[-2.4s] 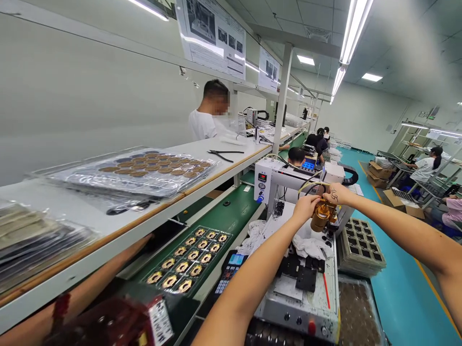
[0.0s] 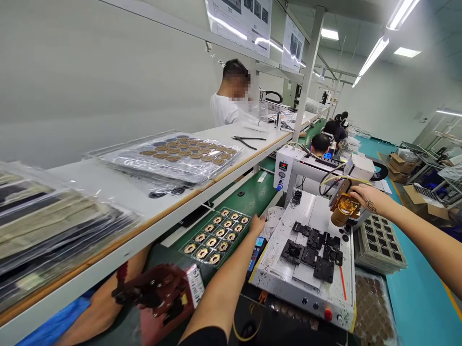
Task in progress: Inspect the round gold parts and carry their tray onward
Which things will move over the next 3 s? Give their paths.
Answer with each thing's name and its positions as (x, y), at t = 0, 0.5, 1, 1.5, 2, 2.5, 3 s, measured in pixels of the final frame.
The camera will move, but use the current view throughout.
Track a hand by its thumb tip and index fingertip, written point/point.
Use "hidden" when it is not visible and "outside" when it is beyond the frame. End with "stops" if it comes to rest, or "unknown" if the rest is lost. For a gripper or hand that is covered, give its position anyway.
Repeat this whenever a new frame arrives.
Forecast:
white wiping cloth: (289, 224) (273, 219) stops
right hand: (351, 193)/(350, 194) (349, 189)/(358, 199) (353, 193)/(352, 193) (350, 191)/(354, 194) (350, 189)/(356, 196) (349, 190)/(355, 195) (353, 194)/(349, 194)

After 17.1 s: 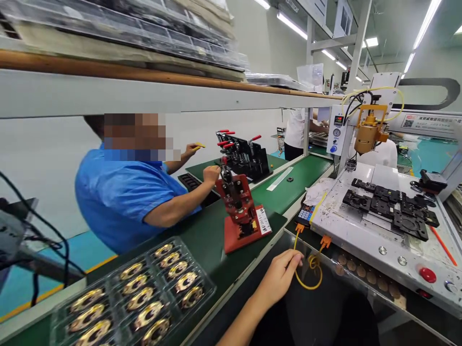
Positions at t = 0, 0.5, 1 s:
left hand: (300, 254)/(306, 263) (301, 257)/(301, 267) (304, 227)/(306, 230)

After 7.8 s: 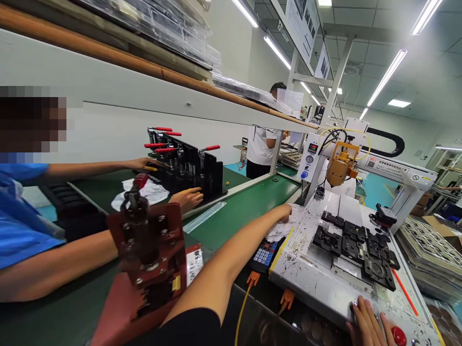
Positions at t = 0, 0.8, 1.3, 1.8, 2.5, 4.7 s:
white wiping cloth: (283, 226) (292, 215) (296, 208) (294, 213) (294, 213) hidden
left hand: (296, 214)/(293, 214) (290, 224)/(291, 215) (300, 214)/(298, 211) (275, 237)/(269, 228) (265, 265)/(255, 239) unknown
right hand: (355, 312)/(359, 305) (354, 316)/(360, 304) (354, 315)/(360, 304) (353, 327)/(360, 305) (355, 327)/(361, 306) (353, 317)/(351, 300)

